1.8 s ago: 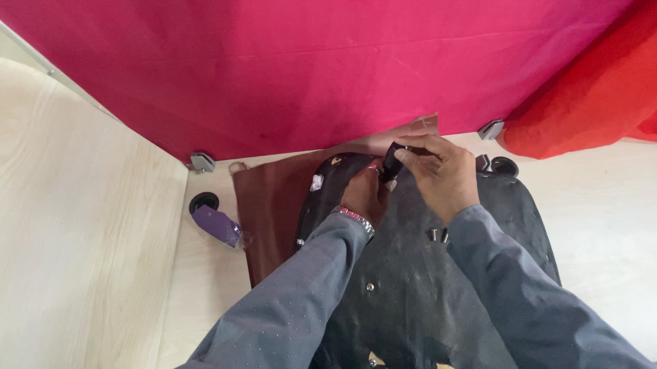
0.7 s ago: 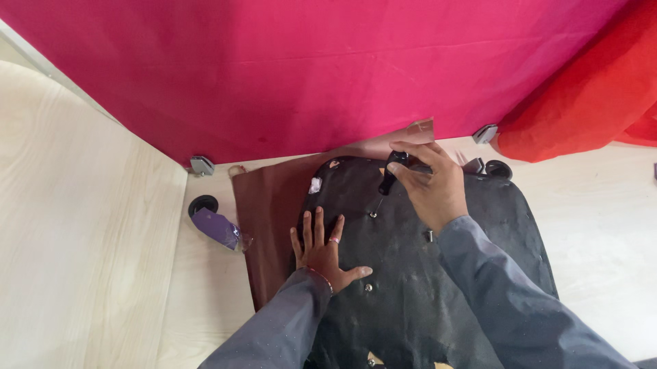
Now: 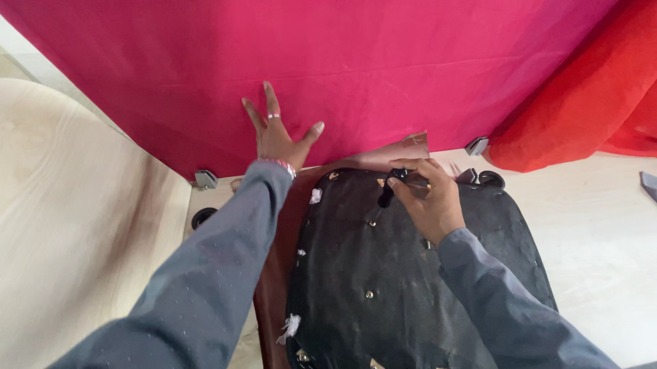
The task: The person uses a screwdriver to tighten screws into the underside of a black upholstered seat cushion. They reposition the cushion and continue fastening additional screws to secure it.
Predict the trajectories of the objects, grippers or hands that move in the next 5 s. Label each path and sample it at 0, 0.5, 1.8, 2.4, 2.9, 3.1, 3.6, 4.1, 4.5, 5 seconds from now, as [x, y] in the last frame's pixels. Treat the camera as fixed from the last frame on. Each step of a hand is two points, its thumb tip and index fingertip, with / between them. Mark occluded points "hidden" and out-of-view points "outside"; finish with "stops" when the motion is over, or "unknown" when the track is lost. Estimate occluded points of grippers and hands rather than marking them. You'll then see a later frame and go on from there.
black-handled screwdriver: [386, 196] [391, 194] [385, 195] [372, 194] stops
left hand: [322, 127]/[260, 83] [328, 106]/[270, 56] [337, 133]/[308, 108] [382, 235]/[367, 206] [390, 294]/[374, 234] [392, 296]/[376, 232] [395, 300]/[376, 227] stops
right hand: [391, 183]/[392, 165] [400, 178]/[403, 161] [395, 180]/[393, 161] [375, 185]/[374, 163] [379, 175]/[377, 156] [377, 177]/[381, 162] [374, 174]/[373, 159] [394, 173]/[387, 156] [380, 171]/[375, 158] [382, 170]/[384, 160]

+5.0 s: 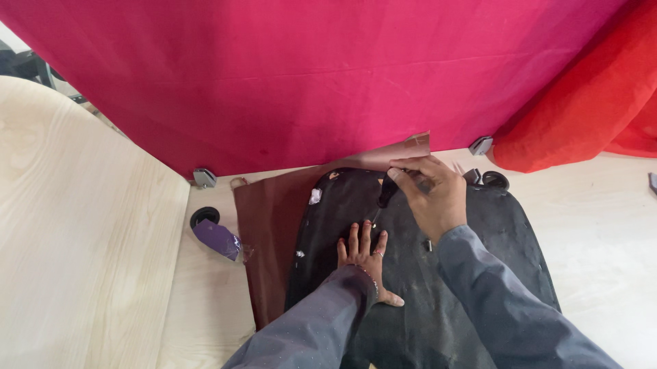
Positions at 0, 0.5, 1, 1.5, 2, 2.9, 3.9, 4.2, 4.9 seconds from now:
black-handled screwdriver: [385, 196] [383, 192] [386, 193] [378, 194] [383, 195] [453, 215] [434, 274] stops
left hand: [400, 304]/[381, 228] [401, 303]/[382, 228] [402, 303]/[382, 228] [403, 303]/[383, 227] [402, 302]/[382, 227] [382, 287]/[364, 240] [374, 280]/[359, 258] [346, 262]/[321, 235] [334, 264]/[301, 275]
right hand: [393, 174]/[395, 163] [387, 172]/[388, 155] [394, 171]/[396, 161] [380, 183]/[382, 160] [378, 180]/[396, 168] [480, 195]/[502, 178] [471, 263]/[493, 262] [511, 280]/[528, 279] [504, 274]/[519, 273]

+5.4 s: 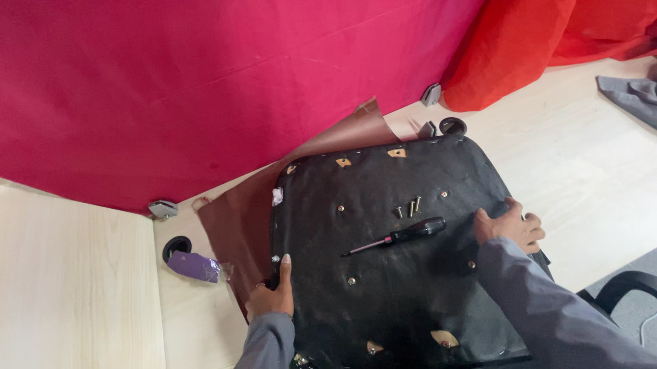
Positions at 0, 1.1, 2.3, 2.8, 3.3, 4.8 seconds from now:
black upholstered seat cushion: [406, 248] [405, 249] [382, 242] [348, 264] [348, 263] [333, 266]
black-handled screwdriver: [398, 237] [398, 237] [398, 237] [398, 237] [398, 237] [422, 196]
left hand: [289, 259]/[275, 290] [286, 235]/[276, 274] [270, 197]/[243, 232] [262, 192]/[222, 206] [262, 187]/[241, 180] [251, 296]/[240, 322]
right hand: [479, 213]/[509, 201] [481, 190]/[509, 214] [492, 204]/[522, 231] [477, 262]/[487, 291] [450, 272]/[481, 274] [423, 212]/[438, 193]

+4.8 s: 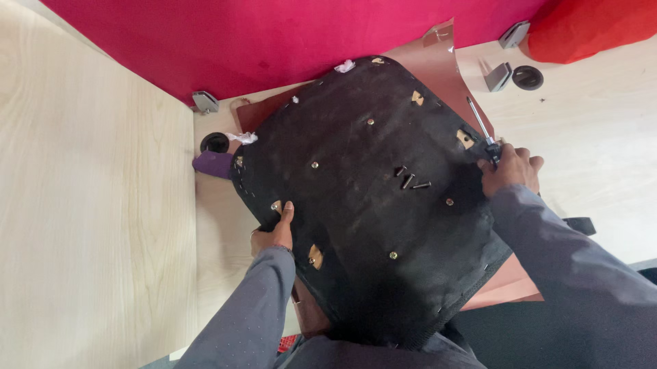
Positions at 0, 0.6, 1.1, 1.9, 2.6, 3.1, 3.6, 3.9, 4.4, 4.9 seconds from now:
black upholstered seat cushion: [378, 195] [369, 189] [372, 202] [367, 187] stops
black-handled screwdriver: [491, 144] [497, 171] [495, 214] [505, 223] [534, 222] [534, 211] [548, 196] [574, 188] [572, 182] [559, 174]
silver screw: [421, 186] [421, 186] [421, 186] [377, 219] [450, 189] [447, 203] [445, 199] stops
left hand: [291, 205]/[274, 228] [267, 158]/[247, 180] [319, 175]/[294, 154] [400, 223]/[395, 217] [485, 184]/[483, 184] [476, 200]/[473, 201] [474, 205]/[470, 194] stops
right hand: [481, 164]/[503, 147] [481, 186]/[496, 181] [478, 228]/[492, 222] [476, 227]/[480, 243] [508, 225]/[501, 236] [510, 216]/[501, 221] [544, 209]/[552, 199] [570, 187]/[607, 179] [556, 180]/[594, 160] [539, 157]/[536, 128]

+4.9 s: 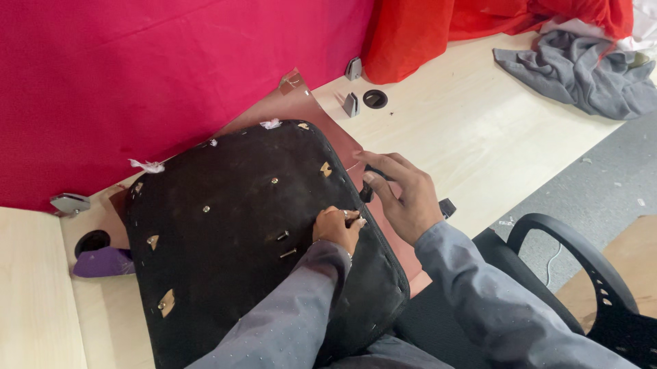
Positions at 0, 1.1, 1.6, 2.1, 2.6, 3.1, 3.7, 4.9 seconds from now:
black-handled screwdriver: [368, 191] [357, 203] [367, 193] [368, 193] [366, 191] [366, 191] [359, 191] [361, 193]
right hand: [369, 176]/[359, 155] [354, 203]/[337, 176] [372, 179]/[370, 154] [367, 176]/[376, 155] [371, 181]/[375, 149] [368, 181]/[373, 155] [362, 171]/[359, 152] [351, 175]/[363, 155]

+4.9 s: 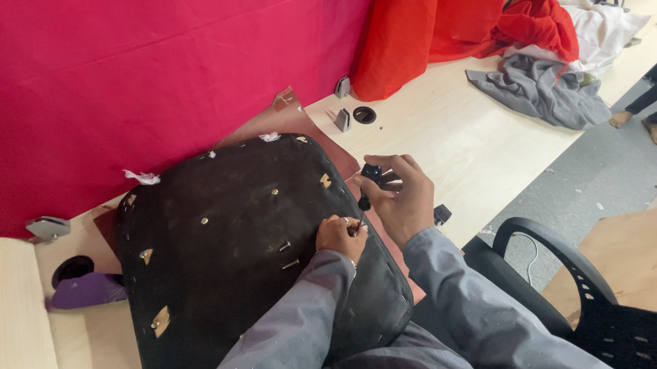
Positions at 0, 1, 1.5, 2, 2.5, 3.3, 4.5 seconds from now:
right hand: [356, 179]/[367, 161] [384, 181]/[388, 161] [371, 194]/[365, 168] [382, 190]/[385, 157] [381, 185]/[387, 153] [375, 170]/[369, 147] [369, 177]/[358, 154]

